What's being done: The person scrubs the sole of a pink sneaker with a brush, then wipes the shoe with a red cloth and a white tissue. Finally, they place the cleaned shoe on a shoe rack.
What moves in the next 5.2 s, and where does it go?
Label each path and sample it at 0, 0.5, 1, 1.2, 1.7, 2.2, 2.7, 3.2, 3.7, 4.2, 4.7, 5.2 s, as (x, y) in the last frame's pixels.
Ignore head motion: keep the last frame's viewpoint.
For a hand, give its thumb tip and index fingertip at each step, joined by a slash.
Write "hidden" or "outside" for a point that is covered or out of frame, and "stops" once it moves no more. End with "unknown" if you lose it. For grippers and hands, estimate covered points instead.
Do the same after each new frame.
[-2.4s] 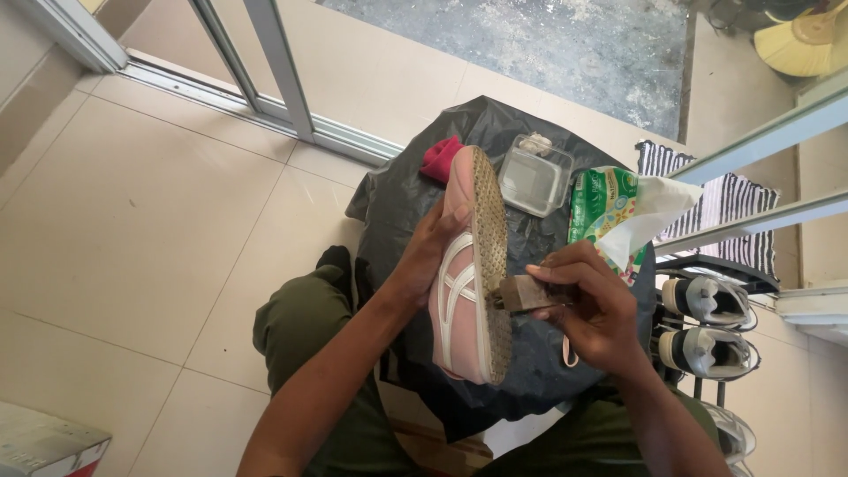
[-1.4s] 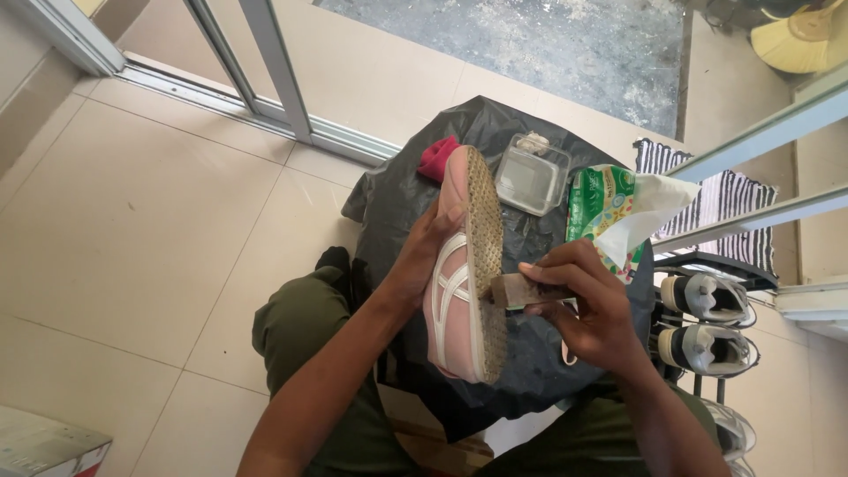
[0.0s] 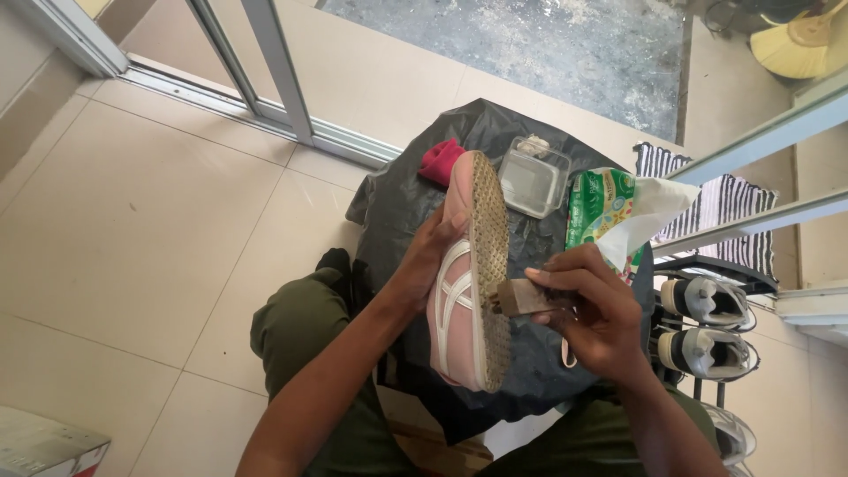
pink sneaker: (472, 270) (470, 271) (470, 282) (471, 282) (492, 314) (479, 289) (491, 320) (480, 283) (457, 256) (469, 277) (484, 305) (468, 270)
wooden scrub brush: (527, 295) (523, 291) (549, 275) (524, 306) (590, 241) (526, 327) (587, 257) (514, 332) (506, 370) (526, 313) (575, 279) (567, 181)
left hand: (473, 217)/(477, 185) (468, 218)/(472, 185) (459, 224)/(486, 203) (456, 223)/(479, 204) (501, 268)/(527, 233) (471, 223)/(509, 217) (504, 285)/(535, 250) (467, 231)/(517, 226) (427, 207)/(495, 200) (442, 228)/(505, 215) (478, 285)/(513, 231) (455, 233)/(490, 212)
right hand: (528, 315)/(532, 278) (519, 309)/(523, 273) (548, 294)/(556, 257) (521, 321)/(525, 286) (581, 255)/(607, 224) (525, 338)/(527, 308) (579, 272)/(608, 238) (532, 329)/(521, 309) (529, 361)/(500, 343) (538, 315)/(536, 290) (566, 293)/(597, 258) (554, 188)/(574, 174)

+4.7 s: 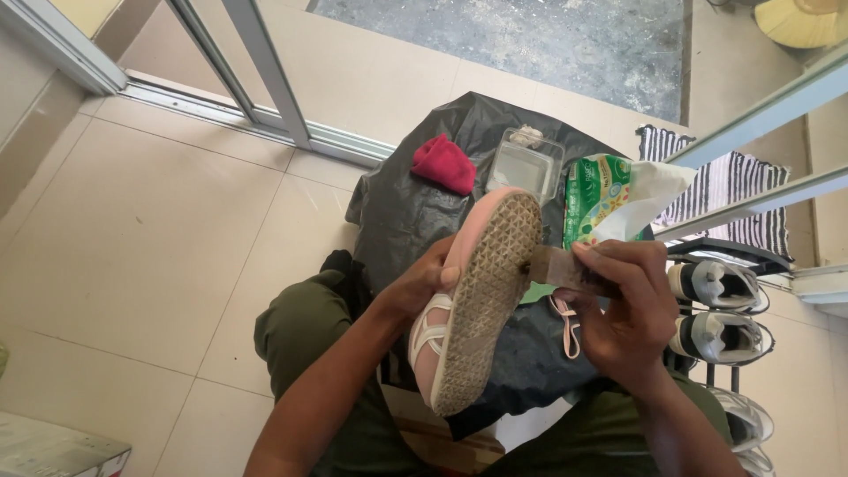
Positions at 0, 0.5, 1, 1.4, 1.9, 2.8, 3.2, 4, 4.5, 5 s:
pink sneaker: (474, 299) (453, 265) (455, 252) (459, 252) (450, 247) (454, 244) (480, 264) (478, 265) (452, 240) (478, 270)
wooden scrub brush: (562, 269) (558, 169) (528, 155) (525, 159) (558, 158) (512, 348) (523, 273) (524, 291) (516, 346) (537, 256)
left hand: (466, 279)/(502, 223) (437, 229)/(474, 206) (441, 215)/(471, 179) (454, 217)/(469, 169) (432, 206)/(461, 173) (421, 193)/(462, 184) (459, 205)/(482, 192) (460, 207)/(482, 191) (418, 171)/(451, 171) (443, 206)/(477, 201)
right hand: (554, 283)/(583, 246) (546, 177)/(564, 161) (523, 164)/(531, 151) (520, 170)/(528, 158) (557, 150)/(566, 142) (532, 331)/(507, 326) (526, 291)/(526, 254) (522, 307)/(520, 270) (525, 349)/(516, 326) (536, 273)/(543, 238)

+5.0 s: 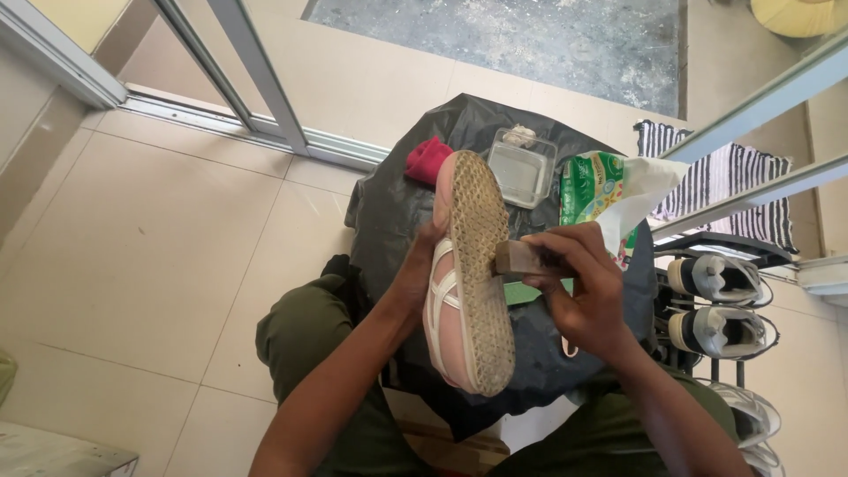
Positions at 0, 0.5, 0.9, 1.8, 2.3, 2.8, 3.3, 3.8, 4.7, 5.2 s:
pink sneaker: (470, 273) (430, 240) (459, 260) (459, 260) (463, 269) (453, 272) (460, 281) (444, 275) (454, 274) (478, 302)
wooden scrub brush: (525, 258) (516, 341) (521, 271) (515, 287) (511, 286) (503, 341) (524, 281) (508, 403) (507, 378) (541, 270)
left hand: (433, 210)/(468, 204) (383, 189)/(437, 182) (408, 201)/(473, 194) (413, 201)/(465, 201) (416, 211)/(474, 204) (406, 211)/(471, 202) (416, 215)/(483, 207) (403, 216)/(474, 206) (435, 221)/(484, 221) (458, 248)/(495, 234)
right hand: (524, 275)/(531, 240) (527, 345)/(512, 318) (522, 279)/(525, 246) (514, 302)/(517, 268) (512, 300)/(514, 266) (508, 343)/(499, 321) (524, 291)/(528, 262) (541, 375)/(502, 377) (512, 379)/(500, 353) (536, 284)/(545, 251)

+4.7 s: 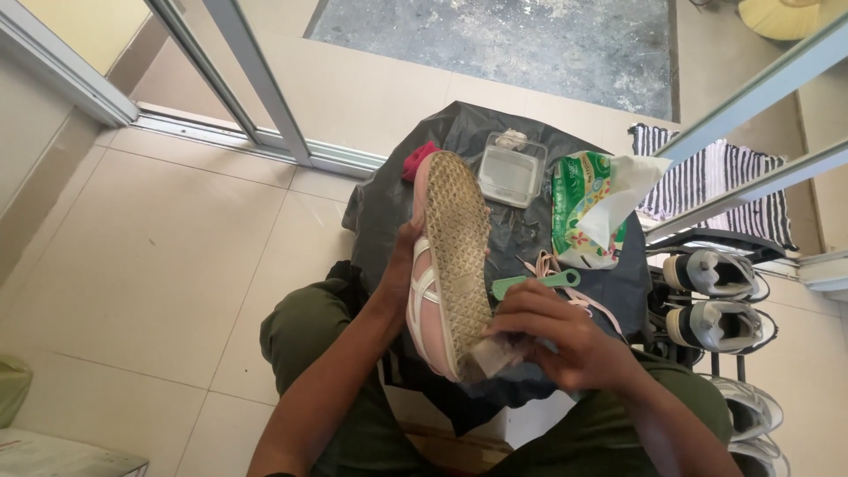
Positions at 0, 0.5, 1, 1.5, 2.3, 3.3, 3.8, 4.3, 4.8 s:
pink sneaker: (449, 266) (471, 290) (468, 293) (465, 285) (466, 288) (458, 285) (482, 311) (479, 308) (457, 279)
wooden scrub brush: (496, 354) (527, 254) (514, 280) (502, 318) (503, 311) (501, 315) (553, 251) (543, 258) (500, 310)
left hand: (430, 216)/(477, 215) (450, 239)/(486, 225) (456, 245)/(486, 224) (456, 234)/(485, 212) (470, 245)/(480, 206) (467, 251)/(480, 207) (501, 292)/(502, 232) (498, 288)/(499, 226) (455, 239)/(465, 201)
right hand: (500, 354)/(489, 330) (522, 267)/(529, 235) (516, 299)/(514, 262) (505, 327)/(500, 297) (505, 319)/(507, 289) (505, 317)/(504, 287) (546, 269)/(566, 233) (541, 278)/(554, 240) (500, 320)/(502, 288)

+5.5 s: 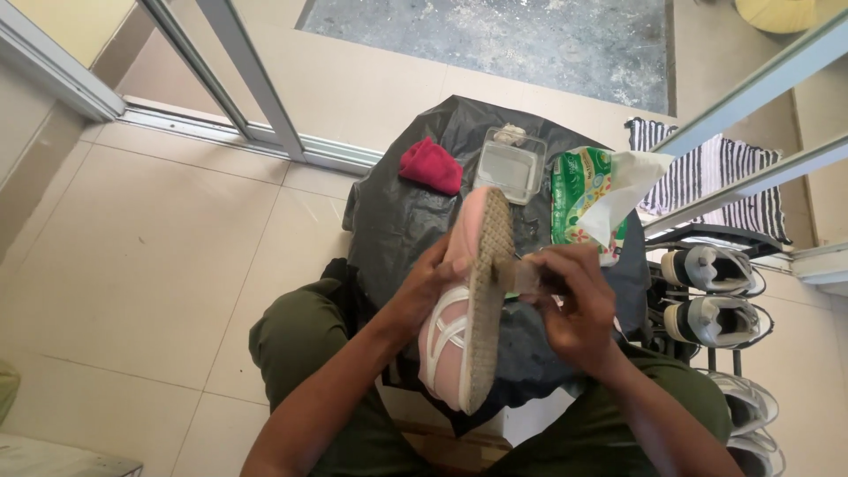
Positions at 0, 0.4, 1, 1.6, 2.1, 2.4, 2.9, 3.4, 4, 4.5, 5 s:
pink sneaker: (468, 299) (470, 309) (465, 299) (480, 313) (475, 317) (466, 298) (481, 322) (462, 300) (431, 269) (414, 258) (390, 235)
wooden scrub brush: (525, 276) (533, 275) (510, 318) (541, 267) (548, 248) (520, 274) (565, 232) (510, 303) (514, 224) (565, 179) (533, 160)
left hand: (473, 266)/(483, 221) (479, 277)/(493, 233) (472, 261)/(484, 218) (498, 281)/(510, 236) (487, 277)/(504, 243) (461, 250)/(484, 227) (494, 288)/(511, 252) (467, 250)/(491, 224) (414, 225)/(429, 193) (409, 212)/(419, 178) (381, 189)/(388, 153)
right hand: (522, 290)/(537, 255) (526, 291)/(537, 256) (511, 321)/(514, 294) (534, 281)/(550, 248) (545, 263)/(558, 230) (519, 288)/(529, 257) (556, 249)/(577, 216) (509, 313)/(514, 278) (509, 228)/(521, 204) (552, 186)/(581, 158) (530, 166)/(534, 151)

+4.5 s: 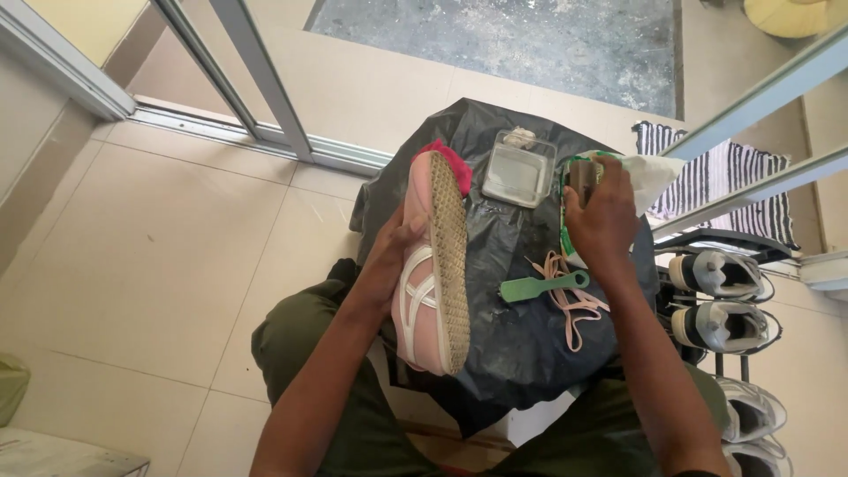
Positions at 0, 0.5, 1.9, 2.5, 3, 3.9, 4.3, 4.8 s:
pink sneaker: (432, 262) (408, 239) (474, 285) (454, 269) (481, 298) (477, 299) (462, 281) (425, 255)
wooden scrub brush: (580, 183) (548, 164) (577, 192) stops
red cloth: (450, 163) (450, 163) (526, 208) (483, 282) (552, 251) (535, 227) (500, 257) (458, 328)
left hand: (429, 217)/(436, 182) (402, 194)/(406, 157) (490, 247)/(497, 210) (453, 221)/(483, 217) (507, 266)/(511, 218) (499, 265)/(504, 222) (472, 234)/(489, 211) (409, 203)/(455, 211)
right hand: (566, 190)/(596, 162) (544, 170)/(549, 155) (519, 231)/(525, 199) (482, 312)/(479, 293) (557, 235)/(566, 214) (525, 256)/(528, 226) (494, 289)/(487, 269) (469, 364)/(447, 349)

